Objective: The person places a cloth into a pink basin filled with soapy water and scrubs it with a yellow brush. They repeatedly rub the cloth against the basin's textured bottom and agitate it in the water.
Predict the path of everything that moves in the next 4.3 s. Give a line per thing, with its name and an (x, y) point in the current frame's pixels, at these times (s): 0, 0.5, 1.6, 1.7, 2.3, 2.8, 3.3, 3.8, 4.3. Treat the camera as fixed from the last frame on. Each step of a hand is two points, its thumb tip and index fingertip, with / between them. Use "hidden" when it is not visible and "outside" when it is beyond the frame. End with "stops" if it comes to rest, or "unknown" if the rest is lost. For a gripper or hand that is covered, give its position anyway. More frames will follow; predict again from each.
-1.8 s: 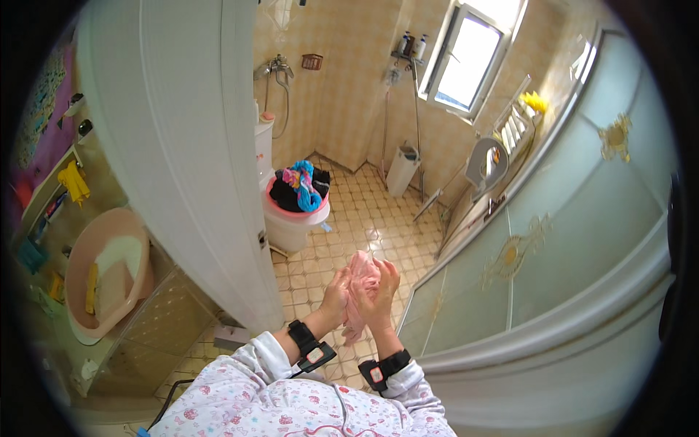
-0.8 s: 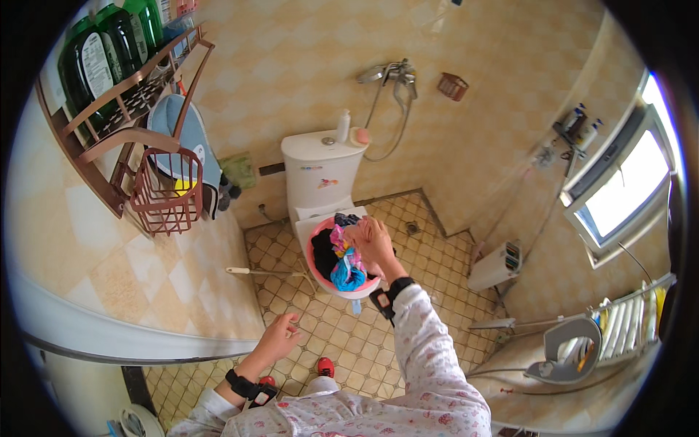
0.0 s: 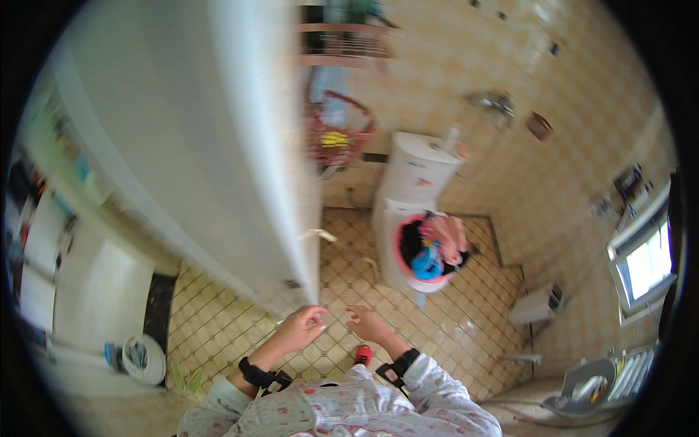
yellow scrub brush: (190, 163) (190, 163) (190, 163) (190, 162) (227, 167) (233, 164) (228, 163) (226, 168) (223, 170)
beige cloth with colored squares: hidden hidden (184, 178) (188, 180) (193, 172) (198, 170) (203, 168) (196, 175) (196, 175)
left hand: (323, 327)/(323, 312) (164, 335)/(163, 325) (139, 198)/(143, 191) (139, 189)/(143, 182) (189, 167)/(194, 159) (209, 175)/(211, 175) (207, 183)/(215, 181) (214, 148)/(217, 146) (245, 90)/(245, 92)
right hand: (349, 324)/(348, 309) (196, 320)/(194, 308) (183, 184)/(184, 171) (185, 181)/(188, 170) (223, 164)/(228, 170) (228, 182)/(230, 177) (224, 181)/(228, 180) (221, 187)/(225, 182) (217, 192)/(222, 186)

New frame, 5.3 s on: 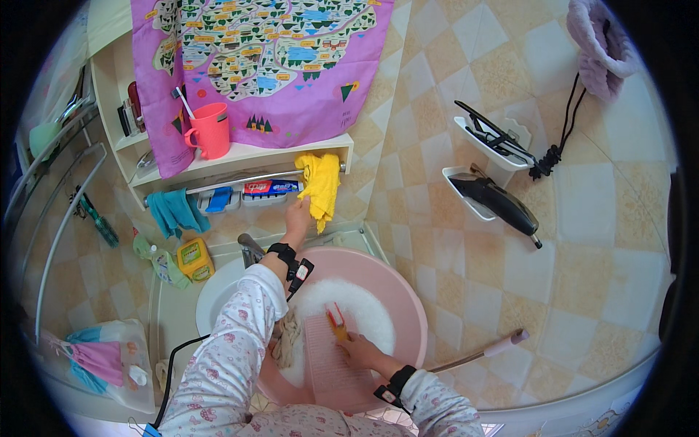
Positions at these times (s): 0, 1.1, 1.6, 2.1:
teal towel: (177, 212) (186, 207) (239, 278) (262, 303)
left hand: (307, 199)/(308, 202) (172, 201)/(162, 201) (208, 261)/(240, 255) (239, 278)/(241, 266)
right hand: (346, 356)/(338, 343) (344, 350)/(342, 337) (227, 282)/(235, 250) (275, 274)/(255, 273)

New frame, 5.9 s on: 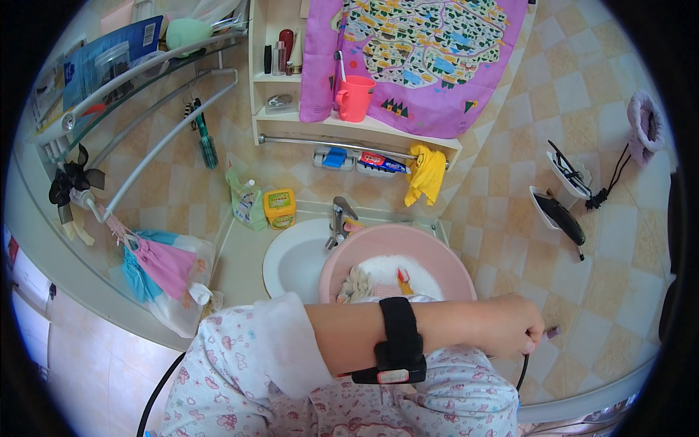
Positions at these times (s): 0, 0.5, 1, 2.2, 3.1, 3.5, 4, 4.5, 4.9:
yellow scrub brush: (405, 285) (405, 285) (405, 285) hidden hidden (409, 290) (427, 290) (439, 288) (437, 292)
beige cloth with colored squares: (356, 286) (356, 286) (356, 286) (356, 286) (356, 286) (365, 295) (375, 284) (427, 282) (404, 291)
pink washboard basin: (398, 284) (398, 284) (398, 284) (398, 284) (391, 298) stops
left hand: (524, 352)/(522, 350) (502, 366)/(501, 367) (508, 372)/(512, 374) (254, 307)/(257, 293) (289, 299)/(294, 293) (353, 304)/(355, 295) (351, 292)/(348, 285) (390, 251)/(394, 251) (386, 304)/(378, 297)

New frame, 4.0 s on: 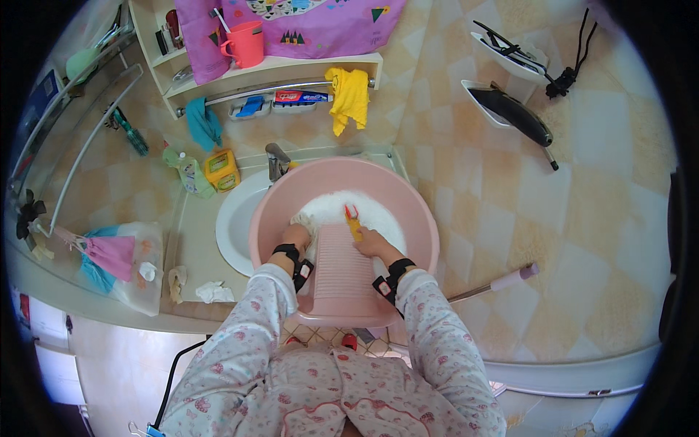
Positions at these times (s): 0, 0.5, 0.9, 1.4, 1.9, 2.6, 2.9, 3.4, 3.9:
yellow scrub brush: (354, 225) (369, 220) (365, 226) (332, 225) (324, 215) (335, 253) (337, 233) (337, 247) (332, 246)
beige cloth with colored squares: (305, 226) (335, 216) (341, 230) (329, 226) (325, 226) (343, 229) (339, 235) (346, 231) (352, 227)
left hand: (305, 238)/(303, 232) (317, 188)/(324, 186) (337, 246)/(330, 240) (337, 259)/(336, 257) (331, 264)/(333, 259) (338, 279)/(346, 272) (336, 278)/(339, 276) (339, 272)/(340, 266) (344, 254)/(333, 260)
right hand: (355, 245)/(362, 230) (372, 240)/(378, 238) (381, 241)/(388, 242) (368, 238)/(363, 223) (355, 237)/(352, 220) (363, 273)/(360, 255) (360, 256)/(359, 239) (362, 269)/(362, 250) (348, 264)/(353, 254)

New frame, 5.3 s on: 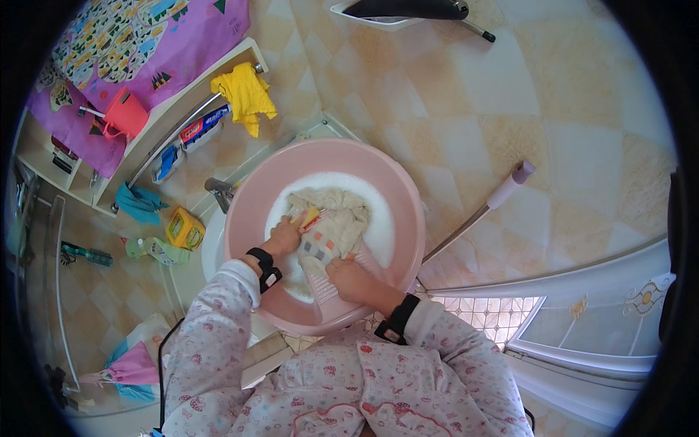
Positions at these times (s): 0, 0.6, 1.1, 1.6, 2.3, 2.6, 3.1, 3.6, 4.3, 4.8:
yellow scrub brush: (304, 221) (312, 230) (325, 263) (314, 247) (308, 235) (309, 232) (305, 232) (298, 230) (320, 255) (332, 259)
beige cloth with colored squares: (331, 227) (334, 223) (328, 222) (328, 221) (321, 212) (326, 214) (327, 219) (329, 218) (324, 222) (326, 224)
left hand: (304, 236)/(309, 214) (315, 253)/(319, 229) (319, 273)/(322, 245) (311, 265)/(315, 240) (307, 247)/(307, 225) (305, 245)/(309, 223) (304, 243)/(306, 222) (300, 243)/(302, 225) (322, 273)/(323, 247) (331, 273)/(332, 247)
right hand: (340, 283)/(335, 277) (342, 268)/(343, 259) (341, 265)/(343, 258) (342, 254)/(349, 258) (335, 241)/(335, 233) (327, 248)/(327, 237) (346, 249)/(340, 241) (345, 252)/(344, 248) (356, 261)/(353, 254) (357, 259)/(359, 254)

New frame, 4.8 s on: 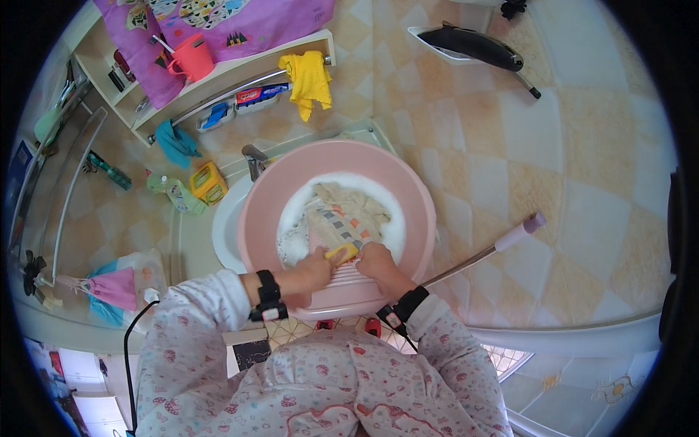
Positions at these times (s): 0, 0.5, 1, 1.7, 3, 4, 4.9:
yellow scrub brush: (337, 255) (327, 243) (304, 229) (342, 259) (323, 227) (312, 232) (342, 220)
beige cloth with colored squares: (343, 221) (348, 219) (346, 220) (345, 220) (350, 221) (342, 228) (349, 236)
left hand: (333, 267)/(341, 244) (324, 259)/(330, 236) (312, 246)/(313, 231) (333, 271)/(348, 253) (316, 245)/(323, 222) (305, 248)/(317, 227) (336, 230)/(350, 216)
right hand: (361, 262)/(364, 259) (357, 263)/(360, 259) (363, 259)/(368, 256) (372, 271)/(373, 263) (369, 282)/(371, 279) (337, 279)/(331, 270) (348, 295)/(344, 290)

